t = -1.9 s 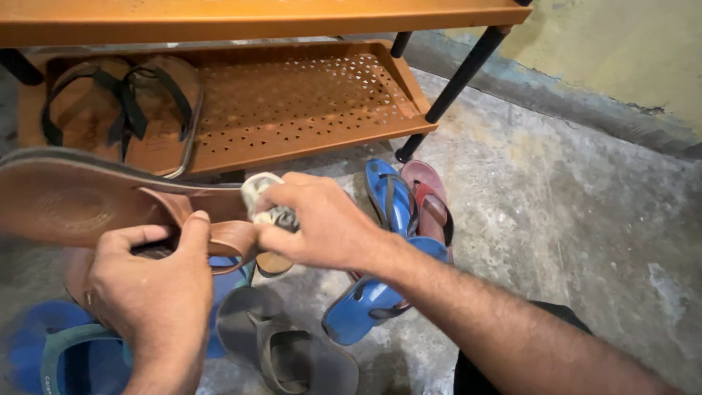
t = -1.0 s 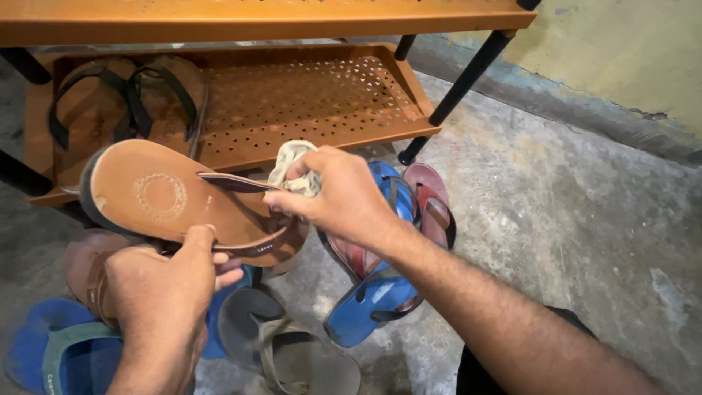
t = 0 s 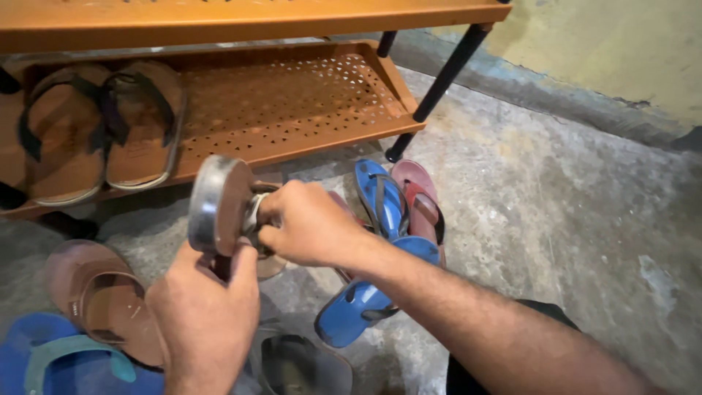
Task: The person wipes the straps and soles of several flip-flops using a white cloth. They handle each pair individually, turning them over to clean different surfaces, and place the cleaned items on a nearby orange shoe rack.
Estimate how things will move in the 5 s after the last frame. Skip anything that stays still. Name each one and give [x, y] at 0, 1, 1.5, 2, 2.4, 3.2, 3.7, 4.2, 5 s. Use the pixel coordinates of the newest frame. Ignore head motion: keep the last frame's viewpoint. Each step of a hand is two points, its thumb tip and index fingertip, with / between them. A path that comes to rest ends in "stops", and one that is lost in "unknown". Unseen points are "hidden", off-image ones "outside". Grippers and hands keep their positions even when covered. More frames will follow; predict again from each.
brown leather flip-flop: [233, 214] [141, 218] [246, 181] [270, 117] [270, 118] [266, 111] stops
white cloth: [256, 219] [313, 252] [294, 238] [319, 138] [308, 201] [324, 258] [263, 325] [238, 323] [234, 305]
left hand: [248, 244]/[228, 237] [166, 237]/[169, 231] [279, 259]/[290, 269] [275, 263]/[286, 272] [263, 262]/[275, 271] [100, 242]/[118, 245] [128, 305]/[126, 301] [151, 300]/[149, 308] [63, 309]/[83, 288]
right hand: [267, 233]/[257, 226] [270, 201]/[284, 212] [275, 176]/[275, 176] [274, 96]/[303, 92] [288, 159]/[300, 167] [292, 238]/[314, 237] [257, 313]/[239, 301] [246, 317]/[228, 316] [246, 304]/[228, 287]

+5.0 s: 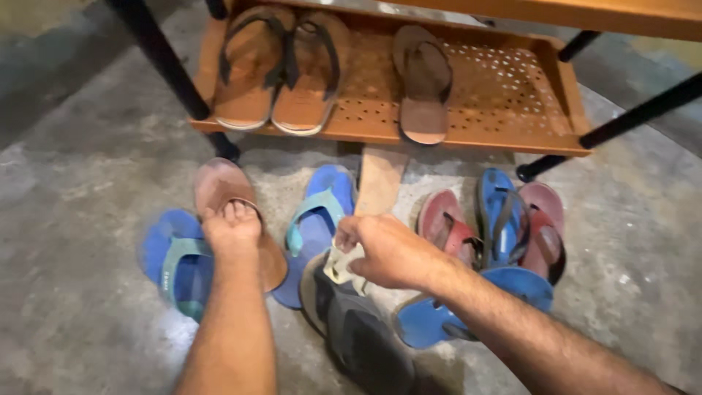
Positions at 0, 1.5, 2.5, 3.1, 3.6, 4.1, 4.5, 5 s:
brown leather flip-flop: [236, 214] [298, 209] [326, 238] [311, 239] [301, 251] [303, 250] [301, 248] [293, 247]
white cloth: [346, 263] [339, 184] [380, 176] [383, 175] [329, 166] [364, 168] [380, 176] [356, 184]
left hand: [205, 205]/[220, 194] [342, 202]/[344, 176] [353, 195]/[348, 137] [342, 181]/[317, 119] [366, 220]/[366, 194] [350, 203]/[347, 154] [355, 206]/[345, 139] [366, 204]/[358, 173]
right hand: [356, 267]/[345, 245] [352, 202]/[356, 176] [380, 190]/[378, 169] [366, 191]/[372, 164] [347, 222]/[332, 209] [368, 203]/[367, 173] [381, 183]/[378, 154] [371, 177]/[370, 145]

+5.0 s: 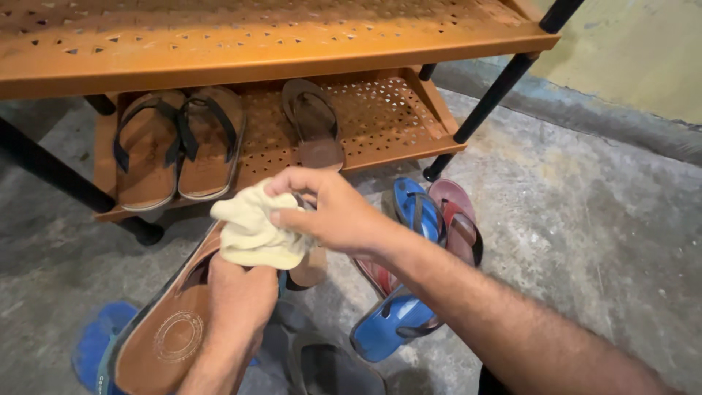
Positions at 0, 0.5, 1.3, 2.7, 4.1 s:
brown leather flip-flop: [192, 294] [189, 287] [191, 295] [184, 271] [260, 195]
white cloth: [261, 226] [273, 229] [280, 227] [265, 220] [282, 216]
left hand: [279, 240]/[266, 216] [275, 249]/[256, 220] [270, 247]/[244, 204] [221, 214]/[224, 187] [249, 251]/[238, 248]
right hand: [272, 216]/[264, 189] [261, 256]/[252, 213] [291, 235]/[269, 209] [283, 248]/[262, 221] [289, 250]/[274, 216]

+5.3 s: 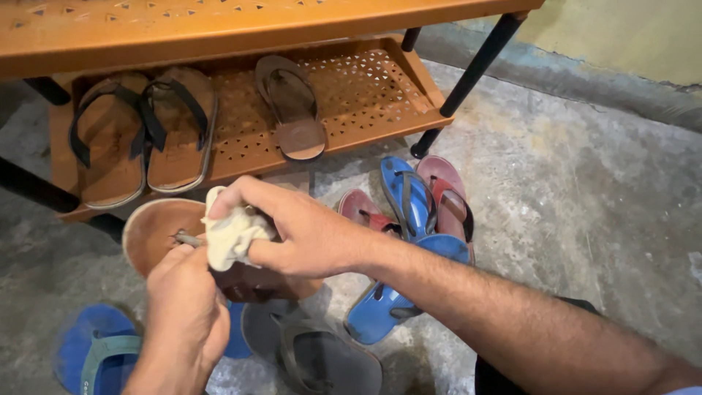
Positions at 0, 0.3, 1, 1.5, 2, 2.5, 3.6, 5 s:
brown leather flip-flop: [208, 258] [221, 239] [236, 243] [248, 237] [231, 229] [233, 256] [229, 296] [213, 238]
white cloth: [235, 233] [269, 201] [267, 214] [262, 210] [263, 206] [233, 229] [288, 232] [248, 227]
left hand: [216, 235]/[227, 224] [197, 229]/[204, 221] [246, 235]/[240, 227] [252, 231]/[246, 233] [267, 242]/[259, 233] [306, 259]/[283, 253] [304, 287]/[308, 257] [164, 233]/[169, 219]
right hand: [253, 248]/[222, 217] [275, 208]/[261, 193] [278, 210]/[258, 191] [283, 224]/[257, 209] [273, 226]/[248, 195] [261, 231]/[229, 214] [299, 236]/[278, 237] [250, 265]/[222, 247]

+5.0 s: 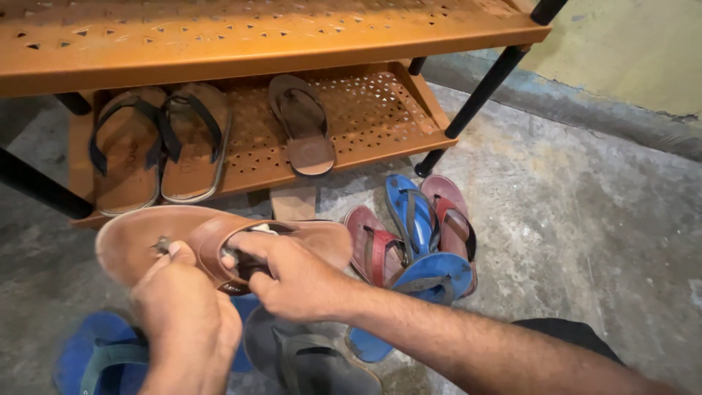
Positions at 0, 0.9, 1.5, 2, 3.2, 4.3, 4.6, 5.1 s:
brown leather flip-flop: [219, 248] [191, 252] [186, 252] [182, 257] [186, 270] [232, 284] [228, 272] [199, 255]
white cloth: [254, 239] [260, 242] [281, 242] [284, 195] [224, 259] [248, 251] [250, 253] [293, 231]
left hand: [172, 243]/[177, 229] [148, 250]/[144, 226] [136, 253]/[135, 226] [126, 251]/[128, 228] [215, 244]/[219, 235] [231, 253]/[231, 234] [236, 251]/[239, 238] [169, 237]/[188, 219]
right hand: [255, 276]/[228, 259] [272, 250]/[268, 222] [292, 256]/[271, 232] [285, 208]/[279, 192] [241, 285]/[241, 244] [252, 258]/[242, 209] [269, 288]/[228, 237] [307, 239]/[296, 216]

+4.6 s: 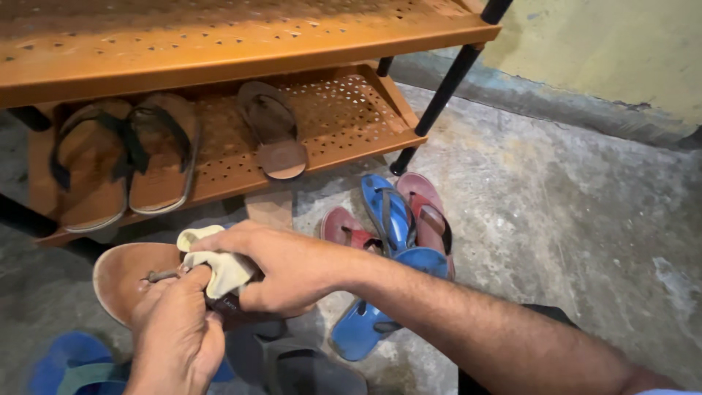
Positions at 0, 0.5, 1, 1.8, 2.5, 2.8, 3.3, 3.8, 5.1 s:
brown leather flip-flop: [197, 285] [165, 270] [165, 268] [150, 268] [151, 267] [163, 268] [148, 268] [152, 267] [138, 233]
white cloth: [217, 263] [263, 238] [218, 249] [226, 248] [240, 237] [222, 254] [231, 237] [252, 219] [280, 232]
left hand: [205, 262]/[207, 250] [131, 254]/[152, 233] [123, 259]/[141, 236] [107, 262]/[123, 234] [109, 263]/[124, 235] [122, 262]/[139, 236] [123, 232]/[130, 230] [155, 256]/[150, 252] [171, 241]/[152, 244]
right hand: [239, 297]/[193, 249] [277, 245]/[265, 223] [235, 257]/[213, 241] [263, 258]/[235, 246] [256, 245]/[251, 234] [251, 260]/[231, 241] [254, 256]/[236, 223] [265, 232]/[250, 207] [277, 235]/[278, 222]

